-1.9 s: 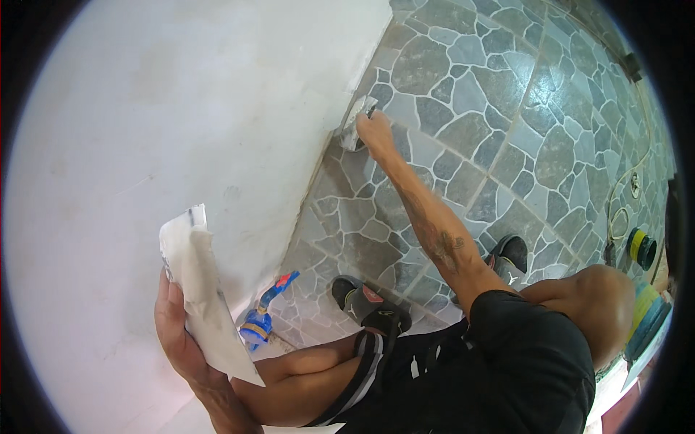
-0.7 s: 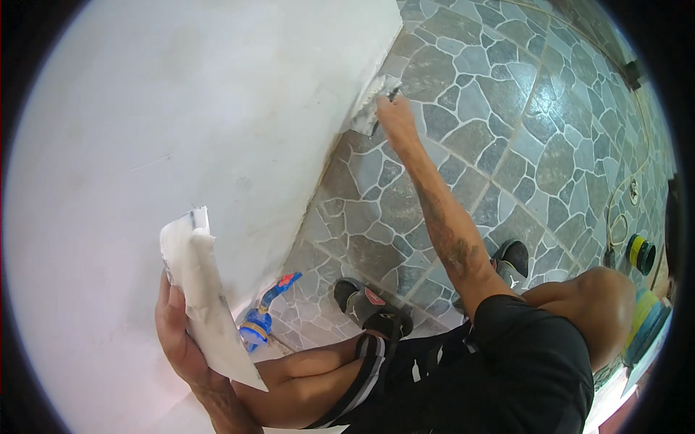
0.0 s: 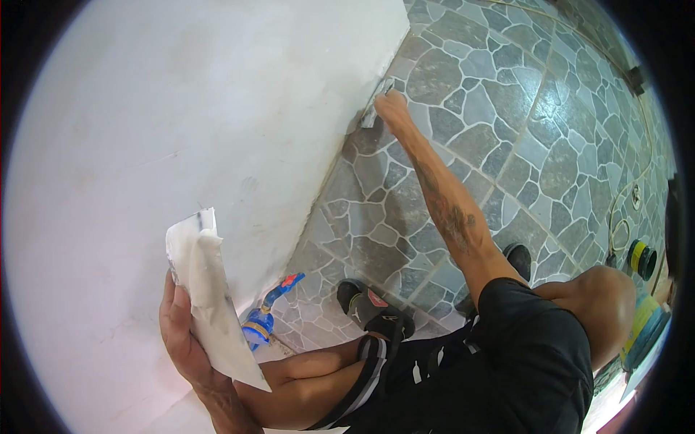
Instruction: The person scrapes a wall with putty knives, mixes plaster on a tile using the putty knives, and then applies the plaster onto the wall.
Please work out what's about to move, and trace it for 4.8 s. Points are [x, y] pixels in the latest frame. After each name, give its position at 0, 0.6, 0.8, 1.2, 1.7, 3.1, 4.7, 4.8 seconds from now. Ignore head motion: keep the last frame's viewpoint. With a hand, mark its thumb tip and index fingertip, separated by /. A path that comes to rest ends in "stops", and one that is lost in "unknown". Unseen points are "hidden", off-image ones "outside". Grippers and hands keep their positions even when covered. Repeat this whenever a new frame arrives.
wide plaster-covered putty knife: [212, 298] [213, 295] [220, 282] [231, 275] [221, 286] [241, 244] [232, 274] [227, 276]
metal putty knife with black grip: [375, 103] [352, 79] [411, 67] [398, 106] [369, 108] [293, 223] [399, 88] [390, 89]
left hand: [168, 285]/[181, 252] [173, 285]/[195, 250] [181, 273]/[202, 240] [192, 258]/[211, 227] [181, 278]/[202, 247] [212, 223]/[232, 194] [192, 258]/[211, 229] [187, 261]/[205, 231]
right hand: [374, 98]/[377, 106] [358, 68]/[357, 75] [421, 60]/[417, 64] [403, 99]/[404, 104] [364, 105]/[364, 113] [344, 245]/[295, 205] [405, 85]/[404, 83] [398, 84]/[397, 85]

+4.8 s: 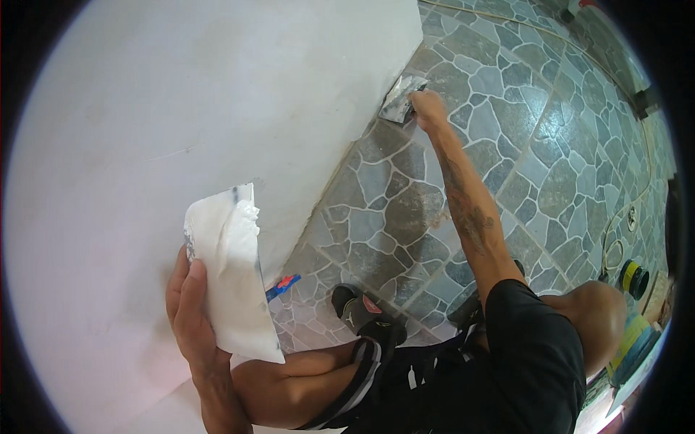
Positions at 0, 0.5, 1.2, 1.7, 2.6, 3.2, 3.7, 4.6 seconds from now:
wide plaster-covered putty knife: [233, 275] [227, 286] [233, 282] [225, 288] [225, 280] [250, 243] [246, 247] [238, 253]
metal putty knife with black grip: [401, 99] [388, 84] [422, 89] [397, 97] [363, 38] [316, 176] [264, 249] [295, 234]
left hand: [195, 258]/[214, 228] [186, 270]/[206, 239] [191, 270]/[211, 233] [186, 272]/[204, 241] [186, 268]/[206, 233] [208, 229]/[231, 209] [197, 250]/[224, 223] [206, 235]/[221, 207]
right hand: [410, 94]/[408, 95] [390, 71]/[387, 79] [429, 76]/[421, 78] [403, 85]/[398, 92] [375, 24]/[368, 29] [347, 172]/[311, 130] [298, 274]/[253, 275] [341, 251]/[289, 237]

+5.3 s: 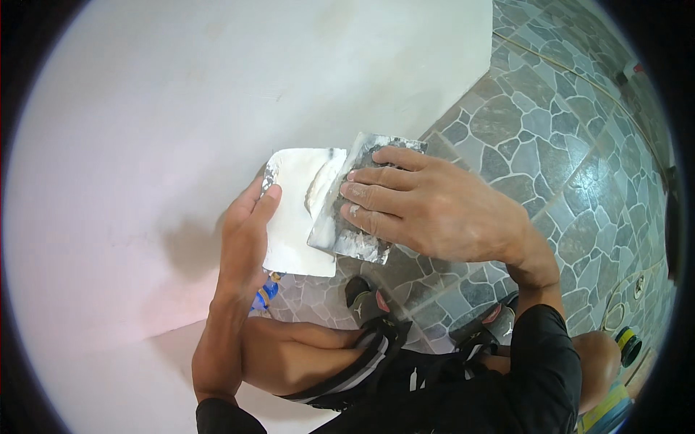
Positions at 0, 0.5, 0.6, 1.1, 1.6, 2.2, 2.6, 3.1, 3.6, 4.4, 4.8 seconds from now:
wide plaster-covered putty knife: [300, 213] [283, 203] [280, 202] [282, 217] [277, 220] [272, 226] [266, 225] [268, 223] [270, 226] [265, 230] [275, 228]
metal putty knife with black grip: [364, 199] [449, 126] [455, 127] [425, 158] [413, 163] [402, 154] [399, 139] [399, 127] [419, 150] [389, 118] [422, 158]
left hand: [275, 183]/[292, 174] [250, 177]/[270, 166] [248, 179]/[267, 168] [246, 193]/[267, 179] [239, 198]/[258, 181] [232, 202]/[255, 186] [227, 203]/[250, 187] [228, 201]/[251, 183] [230, 201]/[254, 186] [224, 210]/[247, 190] [229, 205]/[253, 186]
right hand: [392, 229]/[357, 209] [462, 132]/[453, 129] [463, 128]/[456, 129] [433, 155]/[430, 156] [420, 161]/[419, 162] [405, 151]/[400, 151] [394, 137]/[391, 141] [415, 124]/[409, 133] [426, 145]/[423, 148] [396, 102]/[390, 109] [428, 149]/[424, 151]

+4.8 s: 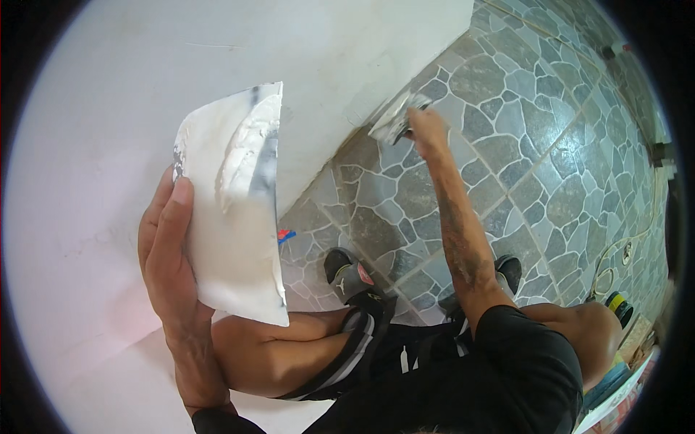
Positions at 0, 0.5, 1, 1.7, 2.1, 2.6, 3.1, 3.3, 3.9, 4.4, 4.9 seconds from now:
wide plaster-covered putty knife: [233, 206] [225, 208] [230, 205] [224, 211] [229, 205] [226, 209] [219, 210] [232, 203] [228, 202] [239, 175] [226, 147]
metal putty knife with black grip: [397, 118] [369, 112] [393, 86] [388, 97] [409, 75] [403, 99] [401, 85] [393, 119] [354, 94] [429, 42] [281, 185]
left hand: [174, 184]/[205, 157] [170, 184]/[201, 157] [174, 185]/[207, 159] [169, 190]/[197, 161] [174, 180]/[200, 153] [170, 183]/[200, 157] [164, 191]/[192, 162] [174, 178]/[200, 152] [177, 178]/[206, 155] [190, 153]/[223, 134] [206, 142]/[242, 128]
right hand: [404, 109]/[400, 111] [367, 105]/[366, 116] [404, 79]/[397, 88] [388, 87]/[384, 94] [422, 68]/[411, 72] [410, 86]/[405, 88] [409, 77]/[403, 81] [400, 109]/[396, 115] [363, 78]/[354, 88] [455, 56]/[437, 40] [334, 221]/[268, 197]

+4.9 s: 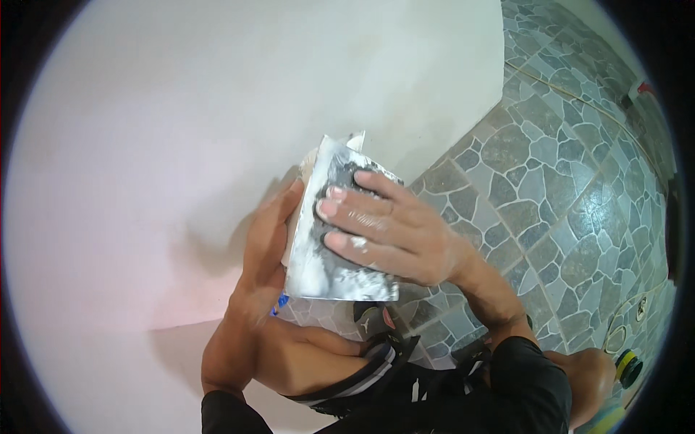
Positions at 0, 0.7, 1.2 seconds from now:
wide plaster-covered putty knife: [304, 190] [264, 159] [333, 199]
metal putty knife with black grip: [345, 222] [420, 184] [372, 201]
left hand: [292, 183]/[317, 178] [230, 182]/[230, 163] [295, 215]/[290, 203]
right hand: [374, 252]/[338, 228] [442, 185]/[434, 178] [410, 189]/[373, 173]

